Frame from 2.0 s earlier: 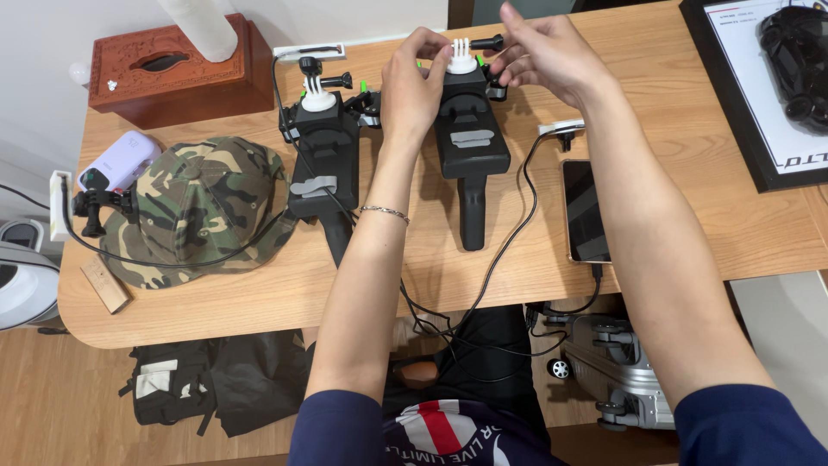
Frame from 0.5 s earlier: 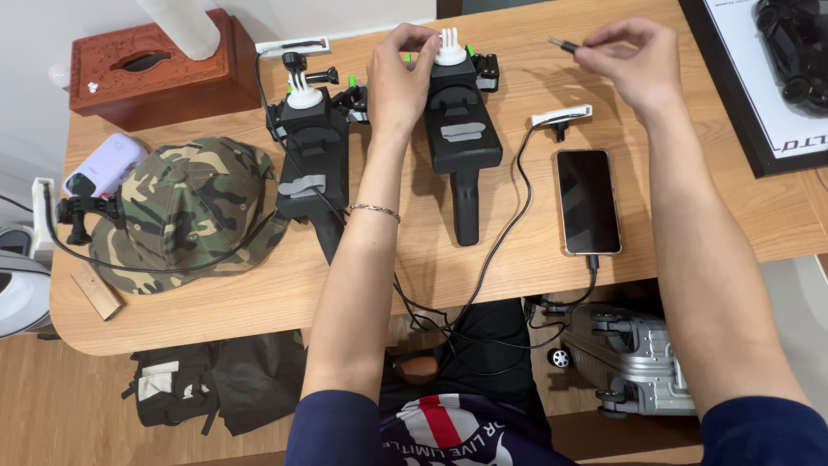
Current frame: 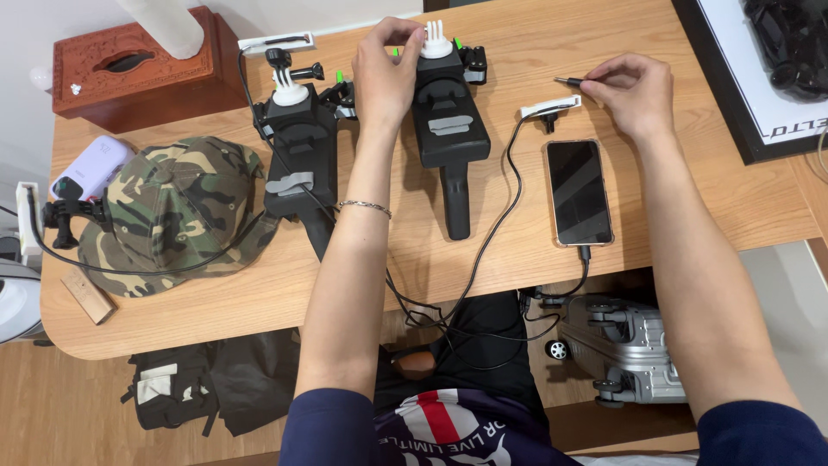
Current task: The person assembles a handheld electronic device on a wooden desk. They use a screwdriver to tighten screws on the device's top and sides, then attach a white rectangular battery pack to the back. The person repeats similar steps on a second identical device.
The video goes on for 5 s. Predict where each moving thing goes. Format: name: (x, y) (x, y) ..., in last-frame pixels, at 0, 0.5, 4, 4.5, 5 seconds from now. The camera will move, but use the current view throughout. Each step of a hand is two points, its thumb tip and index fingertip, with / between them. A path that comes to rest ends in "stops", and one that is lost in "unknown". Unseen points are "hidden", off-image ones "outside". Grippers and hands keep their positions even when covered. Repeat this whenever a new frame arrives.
left hand: (418, 29)/(417, 29) (418, 28)/(417, 29) (418, 44)/(408, 51) (418, 42)/(413, 44) (417, 38)/(413, 38)

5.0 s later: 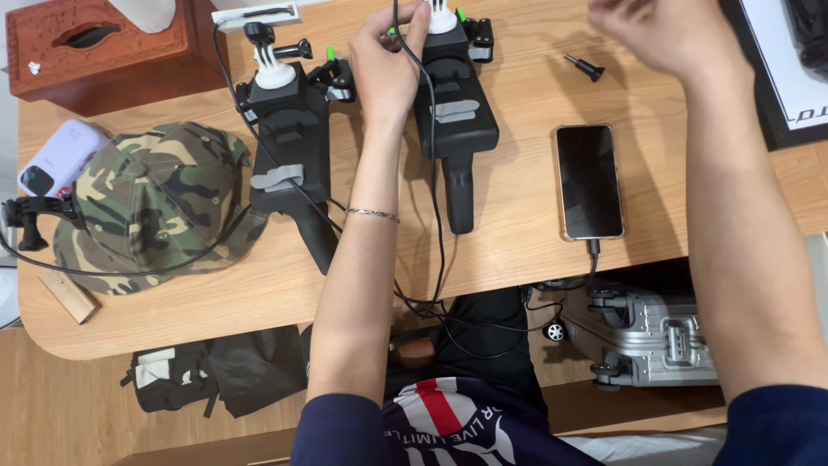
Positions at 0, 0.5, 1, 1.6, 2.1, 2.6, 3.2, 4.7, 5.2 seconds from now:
black thumbscrew: (585, 66) (579, 37) outside outside outside outside stops
left hand: (424, 8)/(419, 8) (419, 14)/(419, 5) (416, 20)/outside (416, 20)/outside (421, 9)/outside outside stops

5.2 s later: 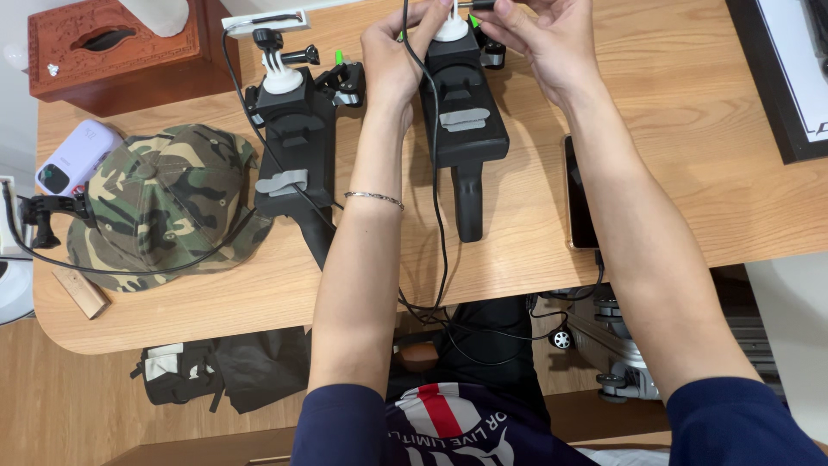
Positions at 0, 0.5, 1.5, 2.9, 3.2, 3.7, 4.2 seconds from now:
black thumbscrew: (481, 4) (483, 4) (483, 8) (512, 9) (509, 17) (501, 25) (493, 32)
black handheld gripper device with white mount: (464, 114) (464, 113) (465, 117) (467, 112) (458, 113) (441, 122) (437, 127)
left hand: (445, 7)/(446, 7) (447, 10)/(445, 4) (447, 7)/(449, 11) (452, 53)/(435, 17) (451, 60)/(437, 21) (422, 39)/(429, 21) (430, 29)/(433, 18)
right hand: outside outside outside (536, 9)/(519, 2) (533, 20)/(516, 7) (523, 29)/(509, 18) (520, 29)/(511, 14)

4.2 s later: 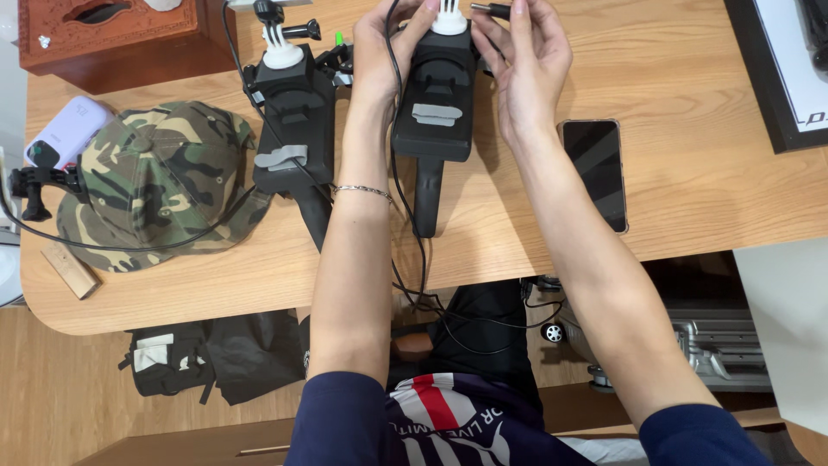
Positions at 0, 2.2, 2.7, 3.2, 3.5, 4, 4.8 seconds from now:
black thumbscrew: (495, 10) hidden hidden (532, 18) (508, 16) hidden hidden
black handheld gripper device with white mount: (437, 109) (456, 110) stops
left hand: (433, 6)/outside (456, 16)/(453, 7) (455, 15)/(453, 5) (450, 18)/(445, 7) (448, 19)/(443, 5) (450, 18)/(445, 3) (452, 10)/(448, 8)

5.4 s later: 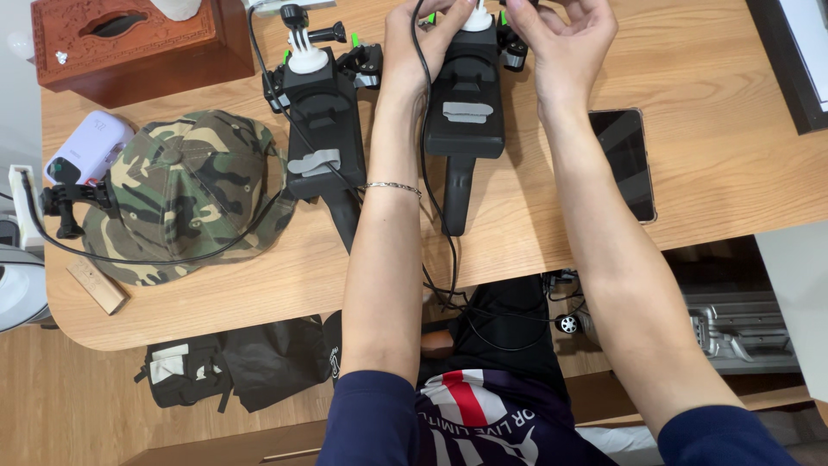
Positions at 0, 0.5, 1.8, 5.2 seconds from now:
left hand: (468, 2)/outside outside/(464, 1) (467, 1)/(463, 2) (458, 15)/(447, 4)
right hand: outside outside outside/(513, 11) unknown

